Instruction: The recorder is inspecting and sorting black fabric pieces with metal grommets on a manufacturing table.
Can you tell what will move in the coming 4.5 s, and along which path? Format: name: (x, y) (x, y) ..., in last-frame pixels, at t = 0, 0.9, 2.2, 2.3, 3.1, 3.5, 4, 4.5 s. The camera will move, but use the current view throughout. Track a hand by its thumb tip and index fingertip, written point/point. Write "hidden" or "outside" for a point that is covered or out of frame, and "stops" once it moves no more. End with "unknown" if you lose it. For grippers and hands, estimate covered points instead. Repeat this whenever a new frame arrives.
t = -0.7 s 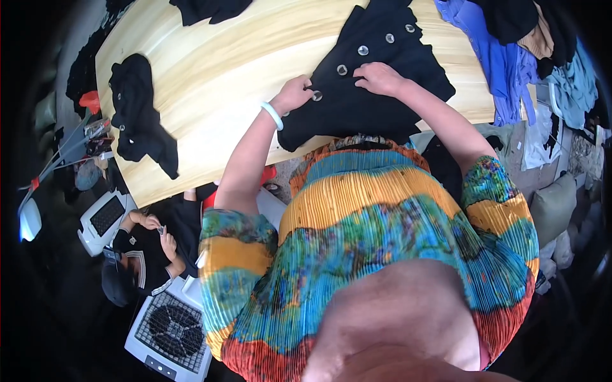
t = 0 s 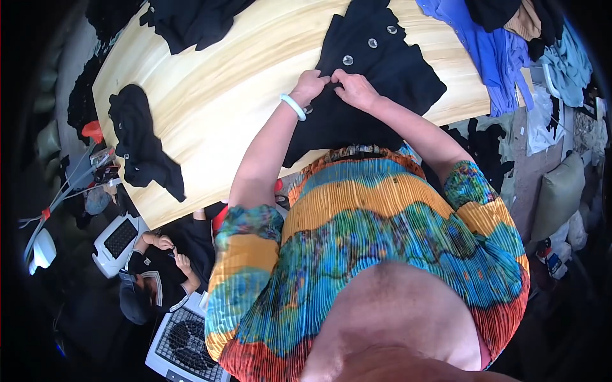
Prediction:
left hand: (329, 77)/(325, 79) (332, 87)/(332, 80) (358, 72)/(343, 67) (357, 72)/(344, 67) (356, 66)/(346, 65) (364, 80)/(360, 74) (357, 75)/(362, 70) (359, 84)/(359, 73)
right hand: (340, 89)/(337, 82) (346, 86)/(344, 84) (371, 81)/(368, 78) (371, 81)/(367, 78) (365, 77)/(363, 68) (371, 78)/(375, 75) (377, 77)/(377, 77) (371, 82)/(373, 78)

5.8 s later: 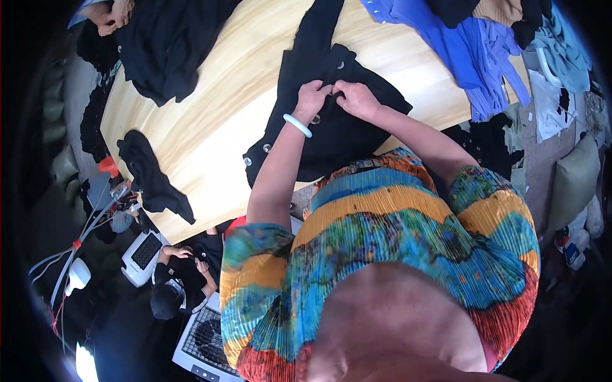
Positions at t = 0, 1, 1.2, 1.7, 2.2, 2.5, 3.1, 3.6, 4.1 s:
left hand: (331, 88)/(325, 93) (327, 96)/(326, 85) (325, 94)/(327, 87) (333, 90)/(329, 90) (334, 76)/(327, 67) (334, 60)/(335, 64) (352, 64)/(349, 69) (350, 62)/(350, 68) (351, 81)/(346, 76)
right hand: (341, 97)/(338, 91) (346, 93)/(343, 91) (344, 91)/(340, 89) (355, 94)/(358, 88) (367, 89)/(367, 86) (350, 71)/(350, 67) (366, 74)/(360, 70) (359, 73)/(359, 67) (357, 79)/(360, 74)

